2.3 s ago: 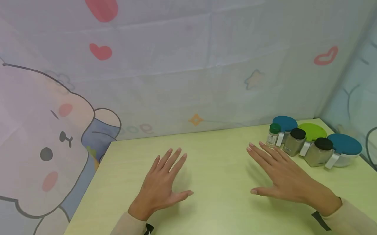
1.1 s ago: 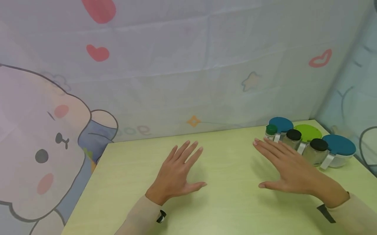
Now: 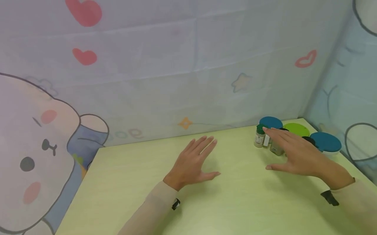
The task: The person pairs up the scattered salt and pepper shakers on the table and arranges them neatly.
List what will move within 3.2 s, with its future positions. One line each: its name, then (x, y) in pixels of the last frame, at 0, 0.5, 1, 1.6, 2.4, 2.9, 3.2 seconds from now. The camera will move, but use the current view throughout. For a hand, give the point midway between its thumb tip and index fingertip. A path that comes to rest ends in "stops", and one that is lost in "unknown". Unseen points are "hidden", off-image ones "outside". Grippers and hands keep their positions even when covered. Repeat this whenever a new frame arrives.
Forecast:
left hand: (214, 155) (220, 150) (226, 147) (231, 145) (236, 140) (240, 138) (241, 137)
right hand: (259, 147) (265, 139) (268, 134) (272, 127) (273, 121) (274, 118) (274, 117)

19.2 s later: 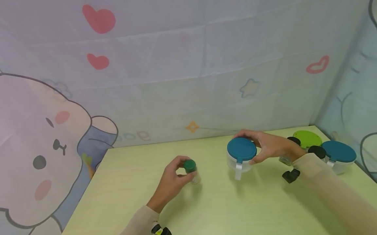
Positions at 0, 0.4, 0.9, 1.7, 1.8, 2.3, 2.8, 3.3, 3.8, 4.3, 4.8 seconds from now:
small shaker with green cap: (192, 171) (188, 176) (180, 180) (175, 187) (174, 188) (170, 191) (167, 192) (164, 194) (160, 196) (155, 199) (154, 200)
white seasoning pot with blue lid: (241, 155) (236, 158) (230, 161) (216, 166) (215, 167) (208, 170) (202, 173) (194, 176) (189, 178) (183, 180) (179, 180)
left hand: (193, 164) (189, 168) (182, 173) (176, 179) (175, 180) (172, 183) (169, 184) (166, 185) (162, 186) (158, 188) (157, 189)
right hand: (236, 149) (232, 151) (225, 154) (212, 159) (211, 160) (205, 163) (199, 166) (192, 168) (186, 170) (181, 172) (176, 172)

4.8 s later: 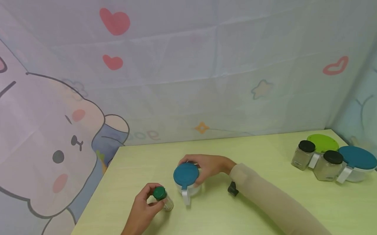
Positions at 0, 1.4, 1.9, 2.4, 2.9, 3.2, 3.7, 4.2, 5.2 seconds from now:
white seasoning pot with blue lid: (187, 180) (179, 180) (178, 180) (177, 180) (177, 179) stops
left hand: (166, 187) (164, 188) (165, 188) (164, 188) (163, 188) (163, 188) (162, 188) (161, 188) (160, 175)
right hand: (185, 172) (177, 172) stops

